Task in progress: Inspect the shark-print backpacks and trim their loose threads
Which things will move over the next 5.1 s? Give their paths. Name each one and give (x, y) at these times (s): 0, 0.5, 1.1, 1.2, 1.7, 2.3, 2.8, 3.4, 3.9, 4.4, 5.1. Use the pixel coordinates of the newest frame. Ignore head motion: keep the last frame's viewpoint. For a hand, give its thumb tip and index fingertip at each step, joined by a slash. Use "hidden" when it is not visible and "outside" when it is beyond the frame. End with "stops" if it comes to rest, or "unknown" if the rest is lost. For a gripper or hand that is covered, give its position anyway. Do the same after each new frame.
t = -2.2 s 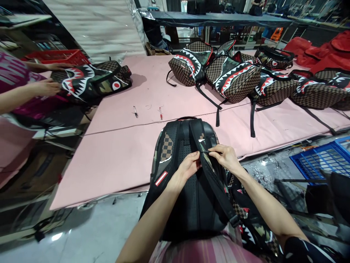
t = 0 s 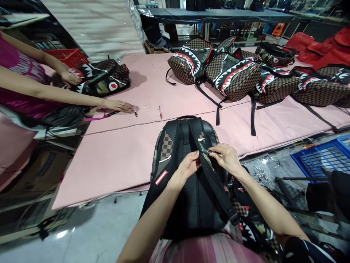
small black thread snips: (210, 152) (215, 147) (231, 143) (229, 147) (213, 151) (210, 152) (209, 152) (208, 152) (207, 152) (211, 149) (209, 156)
left hand: (203, 153)/(203, 153) (203, 153)/(204, 152) (203, 153)/(206, 152) (203, 152)/(206, 152) (202, 153)/(204, 153) (201, 154)/(202, 153) (200, 154)/(201, 153) (201, 155)/(201, 153) (200, 155)/(201, 153) (201, 155)/(201, 153) (199, 164)/(196, 159)
right hand: (210, 153)/(208, 150) (208, 152)/(208, 145) (222, 140)/(221, 151) (221, 144)/(221, 147) (212, 154)/(211, 149) (209, 153)/(207, 150) (209, 153)/(207, 151) (209, 153)/(207, 151) (207, 154)/(205, 151) (209, 153)/(207, 149) (204, 161)/(205, 153)

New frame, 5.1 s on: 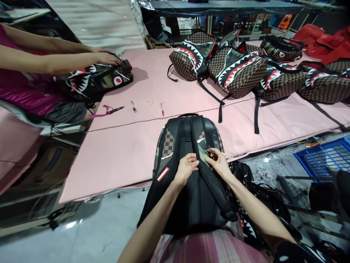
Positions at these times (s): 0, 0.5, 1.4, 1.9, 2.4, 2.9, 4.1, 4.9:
small black thread snips: (212, 154) (210, 154) (208, 157) (206, 153) (209, 160) (220, 159) stops
left hand: (201, 162)/(198, 157) (200, 151)/(199, 156) (200, 154)/(199, 157) (200, 154)/(199, 157) (201, 154)/(199, 158) (204, 163)/(200, 156) (167, 184)/(166, 174) (163, 184)/(167, 173)
right hand: (206, 159)/(207, 151) (207, 158)/(207, 151) (207, 160)/(207, 159) (206, 155)/(207, 155) (210, 163)/(208, 160) (217, 161)/(216, 157) (214, 163)/(215, 158) (213, 163)/(214, 158)

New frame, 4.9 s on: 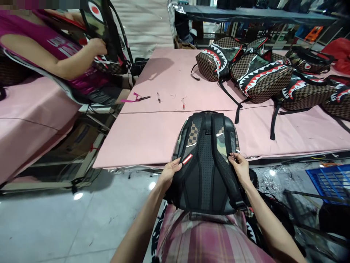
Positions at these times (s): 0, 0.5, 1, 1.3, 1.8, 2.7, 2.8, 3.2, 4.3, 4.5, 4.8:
black backpack with checkered and camouflage straps: (206, 162) (205, 163) (206, 166) (208, 158) (210, 149) (212, 156) (212, 156) (212, 161) (210, 161) (211, 162) (212, 164)
small black thread snips: (235, 157) (235, 158) (233, 166) (235, 144) (243, 128) (257, 142) (257, 143) (256, 147) (243, 162) (242, 166) (241, 169)
left hand: (185, 166)/(187, 159) (179, 162)/(183, 159) (174, 141)/(174, 141) (200, 107)/(201, 107) (232, 103)/(234, 104) (235, 108)/(231, 108) (232, 110)/(230, 106) (181, 145)/(178, 135) (185, 125)/(189, 128) (197, 135)/(193, 130) (216, 136)/(215, 137)
right hand: (229, 158)/(229, 154) (229, 159)/(229, 156) (229, 166)/(228, 162) (230, 145)/(230, 145) (238, 131)/(240, 132) (251, 141)/(244, 144) (251, 141)/(244, 143) (248, 145)/(242, 148) (230, 166)/(236, 156) (231, 170)/(238, 159) (229, 175)/(237, 163)

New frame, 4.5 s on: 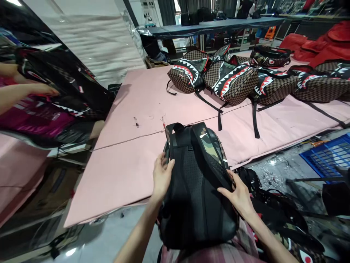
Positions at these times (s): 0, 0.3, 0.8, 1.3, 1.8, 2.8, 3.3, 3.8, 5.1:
small black thread snips: (231, 179) (231, 184) (230, 183) (223, 160) (224, 159) (217, 159) (214, 163) stops
left hand: (175, 159)/(171, 153) (196, 155)/(197, 155) (204, 158)/(204, 158) (208, 161)/(208, 162) (211, 163)/(210, 162) stops
right hand: (220, 187)/(226, 171) (220, 194)/(225, 177) (223, 192)/(224, 177) (215, 160)/(217, 163) (216, 162)/(219, 165) (217, 162)/(217, 156) (215, 165)/(214, 163) (215, 167)/(215, 167) (217, 168)/(216, 166)

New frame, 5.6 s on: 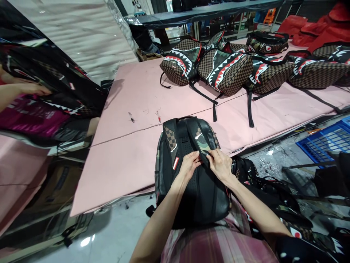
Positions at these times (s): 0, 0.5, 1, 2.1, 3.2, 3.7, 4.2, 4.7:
small black thread snips: (208, 153) (207, 153) (207, 153) (219, 151) (224, 166) (231, 166) (230, 172) (225, 173)
left hand: (200, 153)/(201, 153) (200, 153)/(201, 153) (200, 153)/(201, 153) (200, 151)/(200, 154) (204, 185)/(205, 183) (211, 173)/(212, 176) stops
right hand: (209, 155)/(209, 153) (208, 155)/(208, 153) (208, 155)/(208, 153) (211, 155)/(214, 149) (216, 167)/(218, 170) (224, 169)/(222, 166) (227, 175)/(225, 172) (223, 176)/(223, 173)

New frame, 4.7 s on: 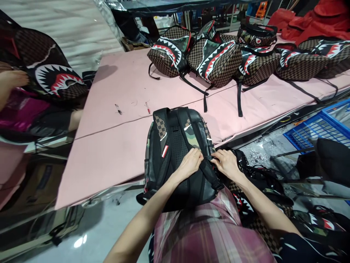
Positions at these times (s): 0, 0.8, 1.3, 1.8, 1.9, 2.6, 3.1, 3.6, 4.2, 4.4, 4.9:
small black thread snips: (213, 157) (205, 158) (213, 156) (212, 159) (214, 157) (205, 157) (208, 159) (214, 154) (216, 164) stops
left hand: (202, 157)/(202, 160) (197, 161)/(199, 163) (196, 160)/(197, 159) (197, 163)/(196, 163) (199, 162)/(198, 161) (199, 163)/(195, 166) (200, 164)/(195, 167) (196, 171)/(195, 169) (164, 191)/(161, 183) (164, 194)/(163, 187) (164, 193)/(164, 187)
right hand: (211, 160)/(211, 157) (207, 160)/(206, 158) (213, 157)/(212, 154) (205, 162)/(208, 164) (205, 161)/(207, 163) (207, 158)/(207, 156) (209, 160)/(209, 158) (212, 159)/(212, 154) (208, 166)/(210, 165) stops

